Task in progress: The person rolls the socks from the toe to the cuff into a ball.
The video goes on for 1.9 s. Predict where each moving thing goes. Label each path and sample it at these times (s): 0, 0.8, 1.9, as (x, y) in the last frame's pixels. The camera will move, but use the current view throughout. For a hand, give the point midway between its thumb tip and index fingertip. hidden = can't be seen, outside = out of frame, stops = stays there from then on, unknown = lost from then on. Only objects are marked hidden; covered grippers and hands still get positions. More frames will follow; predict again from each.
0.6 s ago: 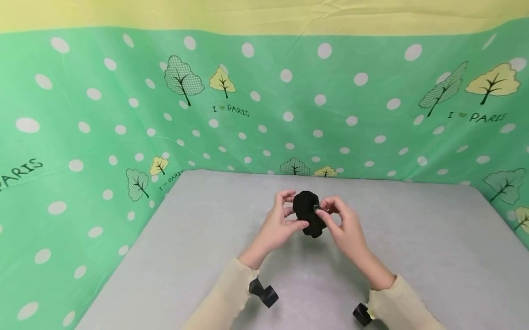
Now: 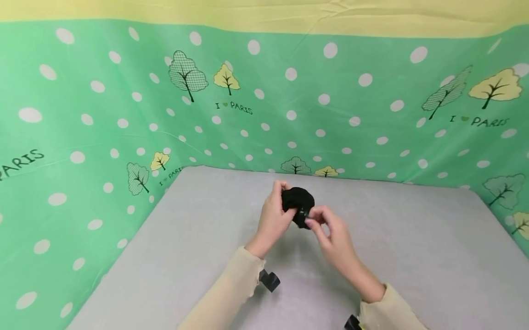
black rolled socks: (299, 205) (305, 212) (318, 215)
left hand: (291, 198) (299, 208) (310, 208)

